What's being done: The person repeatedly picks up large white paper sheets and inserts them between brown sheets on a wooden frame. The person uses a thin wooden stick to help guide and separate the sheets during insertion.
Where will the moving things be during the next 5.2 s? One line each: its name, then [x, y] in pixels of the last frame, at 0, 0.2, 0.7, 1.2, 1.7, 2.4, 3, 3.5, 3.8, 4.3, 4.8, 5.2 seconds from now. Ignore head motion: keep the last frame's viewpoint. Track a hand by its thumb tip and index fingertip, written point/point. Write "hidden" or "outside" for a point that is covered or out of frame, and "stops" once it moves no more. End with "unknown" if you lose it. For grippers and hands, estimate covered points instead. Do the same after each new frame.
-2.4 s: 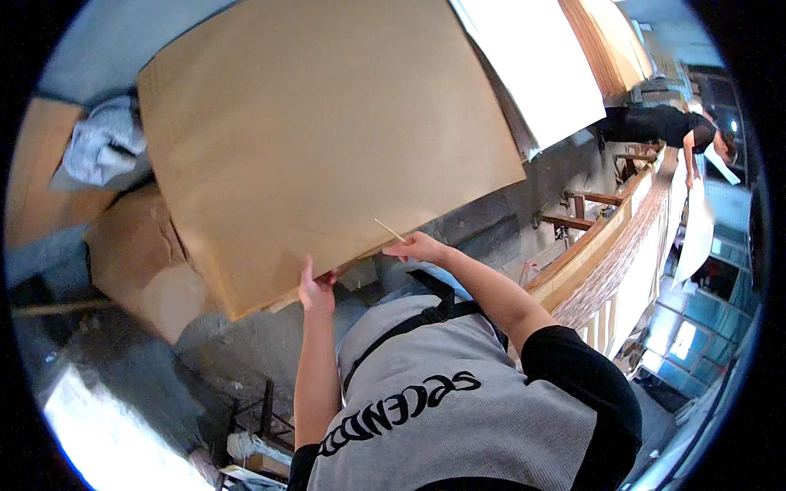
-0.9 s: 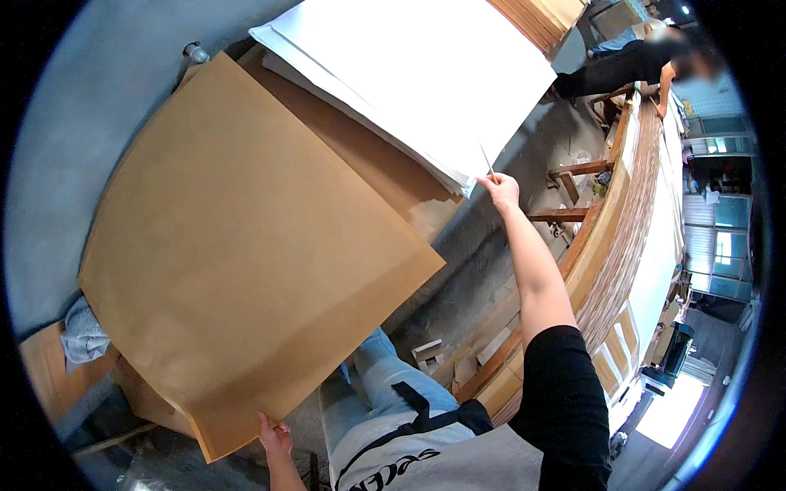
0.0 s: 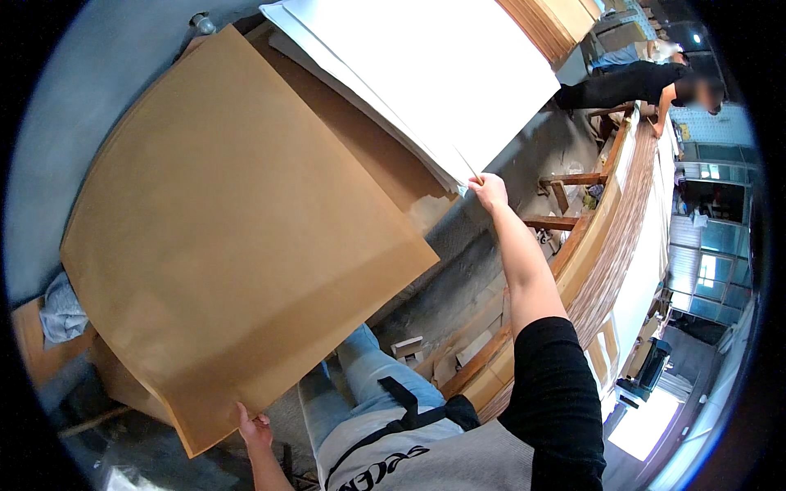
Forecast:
thin wooden stick: [474, 173] [474, 176] [475, 176] [484, 151] [188, 327] hidden hidden [440, 246] [445, 244] [442, 254] [422, 279] [419, 285]
large white paper sheet: [424, 74] [425, 74] [428, 75] [411, 51] [215, 335] [150, 367] [187, 319] [217, 334] [218, 334] [220, 339] [217, 336] [225, 320]
large brown paper sheets: [233, 239] [235, 240] [235, 239] [221, 241] [174, 303] [287, 377] [306, 359] [195, 390] [195, 389] [187, 388] [171, 396] [151, 385]
left hand: [237, 404]/[247, 403] [236, 403]/[246, 402] [235, 405]/[245, 404] [249, 399]/[255, 397] [265, 383]/[277, 378] [268, 385]/[282, 382] [269, 391]/[279, 389] [249, 409]/[260, 403] [245, 409]/[256, 402] stops
right hand: [469, 185]/[473, 184] [469, 185]/[474, 183] [468, 189]/[472, 188] [485, 145]/[482, 145] [210, 358]/[213, 350] [270, 388]/[280, 381] [375, 234]/[373, 234] [423, 232]/[425, 235] [431, 232]/[432, 237] [427, 242]/[429, 251] [405, 268]/[406, 276] [404, 278]/[403, 285]

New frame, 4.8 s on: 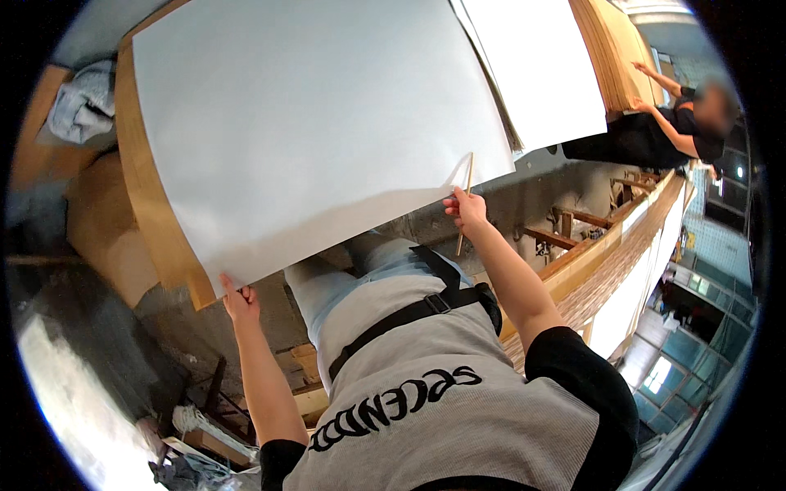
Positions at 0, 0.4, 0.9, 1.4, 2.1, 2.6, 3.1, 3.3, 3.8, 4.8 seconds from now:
thin wooden stick: [465, 203] [462, 206] [446, 201] [615, 256] [701, 353] [656, 350] [605, 342] [575, 317] [577, 308] [579, 309]
large white paper sheet: [313, 123] [322, 118] [326, 105] [636, 199] hidden [696, 323] [636, 345] [609, 331] [602, 328] [612, 313]
large brown paper sheets: [160, 215] [148, 189] [135, 160] [614, 228] [736, 277] [711, 326] [665, 314] [639, 311] [621, 296] [626, 292]
right hand: [456, 187]/[452, 196] [452, 195]/[447, 202] [436, 188]/[431, 205] [617, 245]/[599, 241] [716, 367]/[715, 357] [679, 430]/[675, 436] [607, 350]/[601, 345] [578, 327]/[571, 323] [580, 319]/[568, 319] [583, 319]/[572, 319]

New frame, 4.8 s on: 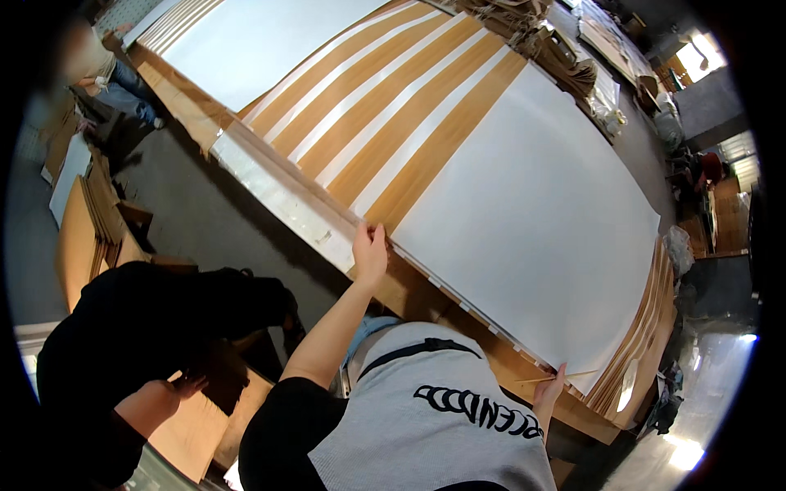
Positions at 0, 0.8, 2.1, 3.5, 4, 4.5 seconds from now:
thin wooden stick: [555, 376] [547, 378] hidden [557, 382] [551, 378] [538, 411]
large white paper sheet: [534, 227] [529, 221] [540, 235] [558, 265] [570, 264] [556, 257]
large brown paper sheets: [448, 137] [440, 142] [444, 146] [484, 144] [491, 127] [488, 131]
left hand: [381, 225]/[379, 232] [374, 223]/[375, 231] [405, 238]/[394, 229] [422, 278]/[427, 274] [419, 270]/[422, 268] [419, 273]/[422, 271]
right hand: [567, 364]/[563, 356] [564, 365]/[560, 356] [559, 363]/[555, 356] [561, 371]/[549, 367] [559, 368]/[546, 364] [544, 409]/[538, 405]

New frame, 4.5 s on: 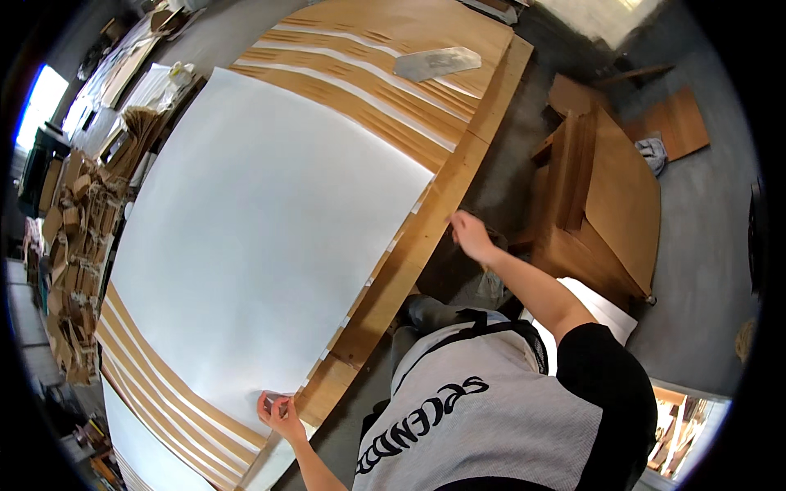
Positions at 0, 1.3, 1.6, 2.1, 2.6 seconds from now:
thin wooden stick: [457, 223] [559, 183] [549, 203] [561, 188] [621, 161]
large brown paper sheets: hidden [619, 185] [609, 199] [608, 198] [634, 179]
left hand: [291, 403]/[288, 405] [543, 129]/[544, 130] [552, 89]/[552, 90] [565, 96]/[565, 98] [569, 97]/[568, 100]
right hand: [454, 217]/[450, 224] [562, 188]/[559, 192] [552, 210]/[551, 215] [560, 196]/[556, 200] [621, 159]/[620, 157]

